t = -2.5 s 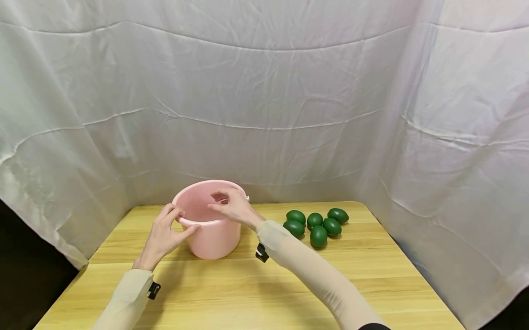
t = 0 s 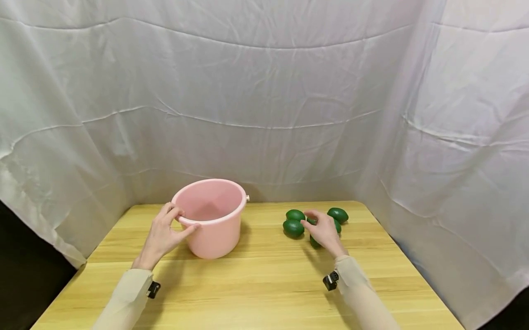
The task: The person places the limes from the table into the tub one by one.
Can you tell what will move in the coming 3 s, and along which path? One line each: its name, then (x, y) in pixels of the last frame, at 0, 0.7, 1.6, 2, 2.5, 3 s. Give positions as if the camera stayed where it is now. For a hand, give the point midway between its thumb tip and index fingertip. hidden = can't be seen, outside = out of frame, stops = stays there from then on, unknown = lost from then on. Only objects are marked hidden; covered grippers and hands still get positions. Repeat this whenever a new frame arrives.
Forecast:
green lime: (314, 241) (316, 235) (316, 227) (316, 221) (302, 213) (290, 209)
right hand: (304, 217) (317, 229) (316, 225) (312, 216) (297, 208) (284, 204)

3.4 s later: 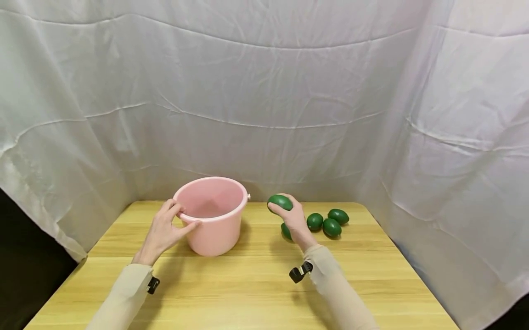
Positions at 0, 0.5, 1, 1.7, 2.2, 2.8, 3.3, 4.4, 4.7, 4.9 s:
green lime: (280, 203) (270, 197) (255, 191) (229, 192) (222, 193) (217, 197) (219, 213) hidden hidden hidden
right hand: (274, 199) (263, 196) (247, 189) (223, 192) (216, 195) (213, 199) (217, 192) (246, 190) (259, 194) (268, 199)

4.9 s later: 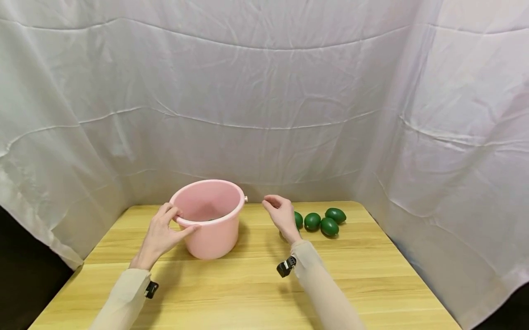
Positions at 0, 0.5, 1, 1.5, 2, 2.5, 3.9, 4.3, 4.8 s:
green lime: (289, 230) (289, 230) (289, 230) (286, 232) (284, 231) (286, 224) (278, 218) (273, 215) (263, 204)
right hand: (265, 199) (284, 209) (290, 220) (286, 226) (283, 229) (282, 221) (273, 216) (268, 212) (257, 201)

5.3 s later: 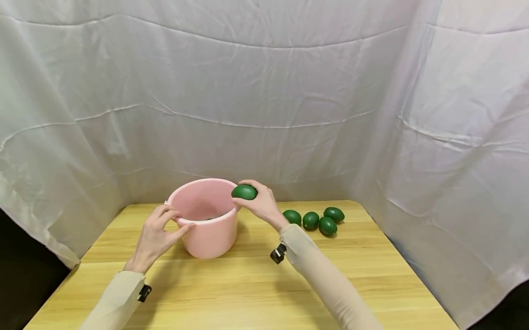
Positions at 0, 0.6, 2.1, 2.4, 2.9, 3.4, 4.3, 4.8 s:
green lime: (245, 192) (222, 192) (207, 199) (206, 199) (212, 212) stops
right hand: (238, 191) (215, 192) (202, 203) (202, 203) (205, 198) (216, 195) (253, 203) (269, 209)

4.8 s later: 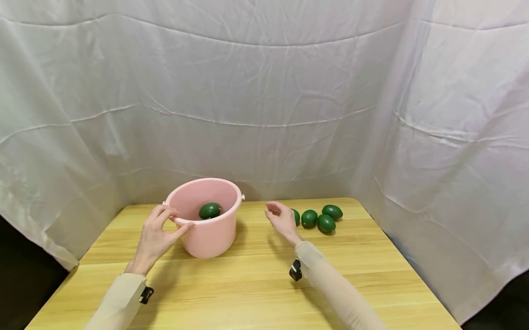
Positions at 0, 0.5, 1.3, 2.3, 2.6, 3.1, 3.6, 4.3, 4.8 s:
green lime: (296, 217) (296, 217) (285, 218) (283, 219) (286, 218) (281, 217) (278, 210) (265, 197) (254, 192)
right hand: (267, 208) (287, 207) (286, 213) (278, 217) (282, 216) (277, 215) (274, 208) (259, 195) (249, 190)

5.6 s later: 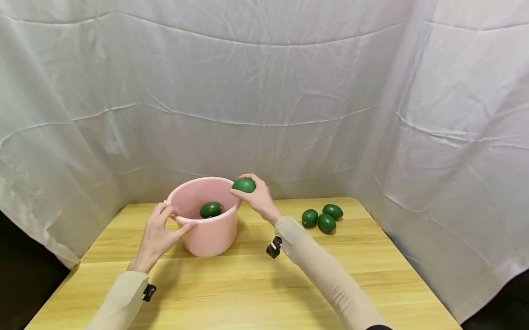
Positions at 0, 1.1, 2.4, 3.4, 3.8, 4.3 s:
green lime: (244, 186) (232, 185) hidden hidden hidden hidden
right hand: (237, 185) (226, 183) (223, 184) (246, 191) (257, 197) (270, 208)

